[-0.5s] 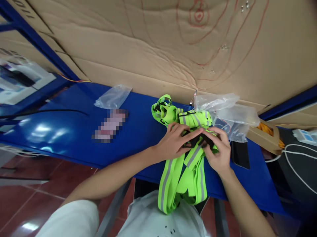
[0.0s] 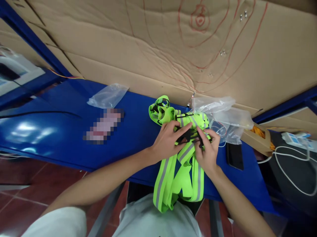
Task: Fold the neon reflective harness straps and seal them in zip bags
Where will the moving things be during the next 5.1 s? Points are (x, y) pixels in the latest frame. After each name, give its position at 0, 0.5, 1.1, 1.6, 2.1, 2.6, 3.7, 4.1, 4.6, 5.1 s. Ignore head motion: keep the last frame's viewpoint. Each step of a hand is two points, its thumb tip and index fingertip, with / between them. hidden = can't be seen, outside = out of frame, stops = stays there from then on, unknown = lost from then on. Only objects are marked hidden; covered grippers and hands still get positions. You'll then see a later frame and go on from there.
neon reflective harness with black buckle: (182, 166) (181, 166) (179, 165) (180, 165) (180, 167) (179, 167) (187, 159) (182, 160) (178, 159) (175, 159)
left hand: (185, 140)/(192, 125) (185, 141)/(189, 124) (182, 140)/(187, 127) (182, 140)/(188, 128) (179, 141)/(189, 130) (181, 143)/(190, 130) (191, 132)/(193, 135) (194, 144)/(196, 137) (191, 140)/(193, 126) (185, 147)/(188, 136)
right hand: (199, 140)/(199, 127) (194, 141)/(201, 125) (190, 143)/(199, 126) (189, 144)/(196, 127) (182, 150)/(190, 130) (185, 156)/(190, 130) (199, 132)/(194, 133) (194, 136)/(186, 136) (188, 137)/(192, 113) (181, 134)/(177, 122)

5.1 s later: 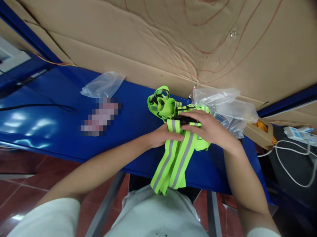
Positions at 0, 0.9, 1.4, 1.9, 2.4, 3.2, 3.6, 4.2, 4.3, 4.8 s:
neon reflective harness with black buckle: (175, 153) (176, 150) (173, 150) (175, 152) (178, 153) (175, 149) (175, 152) (178, 151) (179, 147) (180, 146)
left hand: (186, 140)/(189, 129) (192, 149)/(194, 144) (191, 142)/(192, 132) (190, 140)/(190, 127) (191, 143)/(189, 136) (192, 148)/(196, 147) (194, 146)/(196, 149) (192, 142)/(194, 138) (193, 145)/(197, 142) (194, 155)/(198, 151)
right hand: (182, 127)/(177, 114) (186, 118)/(198, 130) (187, 116)/(182, 114) (173, 135)/(178, 115) (175, 131)/(180, 128) (186, 112)/(194, 128) (183, 114)/(184, 119) (176, 126)/(177, 114) (178, 120)/(180, 115) (186, 113)/(189, 120)

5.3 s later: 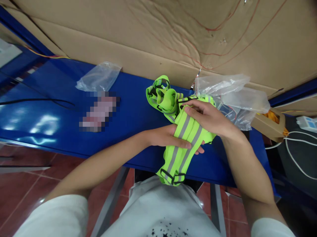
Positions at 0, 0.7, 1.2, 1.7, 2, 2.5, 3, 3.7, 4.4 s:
neon reflective harness with black buckle: (183, 143) (181, 142) (204, 112) (217, 110) (219, 110) (216, 112) (187, 124) stops
left hand: (195, 149)/(205, 143) (193, 138)/(194, 133) (193, 116)/(194, 116) (192, 129)/(194, 127) (193, 122)/(193, 128) (196, 130)/(196, 123) (196, 138)/(196, 117) (193, 149)/(194, 140) (196, 144)/(196, 138)
right hand: (184, 108)/(182, 110) (175, 128)/(177, 112) (207, 96)/(211, 77) (218, 108)/(218, 82) (226, 101)/(228, 80) (218, 100)/(219, 86) (181, 121)/(178, 99) (182, 109)/(191, 118) (186, 104)/(186, 102)

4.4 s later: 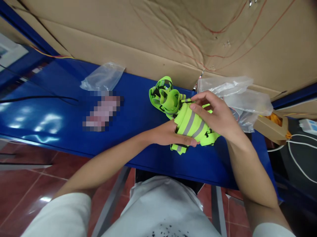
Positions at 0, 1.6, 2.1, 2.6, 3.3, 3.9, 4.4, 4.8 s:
neon reflective harness with black buckle: (189, 125) (195, 115) (216, 110) (194, 127) (182, 108) (182, 109) (192, 126) (193, 127)
clear plastic zip bag: (225, 86) (225, 86) (225, 86) (225, 86) (225, 86) (228, 86) (195, 81) (222, 92)
left hand: (199, 146)/(199, 140) (195, 129)/(184, 107) (192, 143)/(197, 105) (194, 138)/(197, 118) (185, 109)/(178, 95) (190, 115)/(182, 95) (197, 136)/(194, 113) (196, 137)/(192, 105)
right hand: (190, 105)/(189, 103) (191, 103)/(202, 117) (208, 93)/(226, 110) (195, 101)/(185, 118) (180, 115)/(196, 106) (204, 84)/(203, 93) (207, 108)/(204, 106) (211, 119)/(207, 118)

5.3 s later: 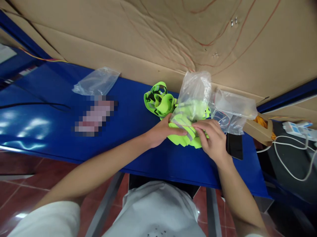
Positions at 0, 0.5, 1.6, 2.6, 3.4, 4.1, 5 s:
neon reflective harness with black buckle: (183, 130) (180, 124) (183, 122) (192, 118) (197, 114) (183, 117) (174, 128)
clear plastic zip bag: (195, 99) (204, 88) (223, 69) (171, 107) (184, 105) (168, 106) (162, 118)
left hand: (189, 135)/(183, 117) (186, 125)/(175, 109) (181, 126)/(184, 107) (189, 140)/(194, 120) (189, 137)/(182, 141) (184, 136)/(185, 130) (181, 146)/(181, 119)
right hand: (198, 130)/(193, 126) (196, 132)/(191, 128) (189, 129)/(182, 125) (200, 131)/(203, 122) (206, 125)/(200, 115) (190, 130)/(184, 123) (182, 137)/(175, 131)

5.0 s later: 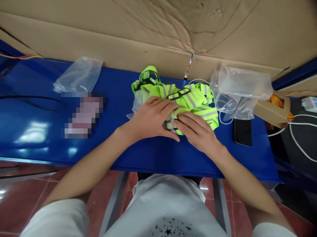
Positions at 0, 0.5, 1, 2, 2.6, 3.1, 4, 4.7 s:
neon reflective harness with black buckle: (171, 120) (168, 135) (157, 162) (168, 140) (166, 136) (168, 139) (171, 148) (171, 153)
clear plastic zip bag: (154, 111) (160, 130) (161, 156) (169, 135) (169, 130) (172, 132) (173, 140) (173, 145)
left hand: (180, 140)/(179, 109) (189, 163)/(194, 115) (184, 144)/(182, 135) (172, 115)/(178, 121) (162, 106)/(171, 113) (164, 109)/(175, 116) (178, 135)/(182, 124) (179, 140)/(183, 127)
right hand: (180, 129)/(171, 124) (178, 135)/(172, 135) (189, 131)/(172, 146) (194, 130)/(199, 130) (195, 125)/(200, 131) (195, 125)/(198, 128) (192, 132)/(195, 134) (189, 135)/(191, 136)

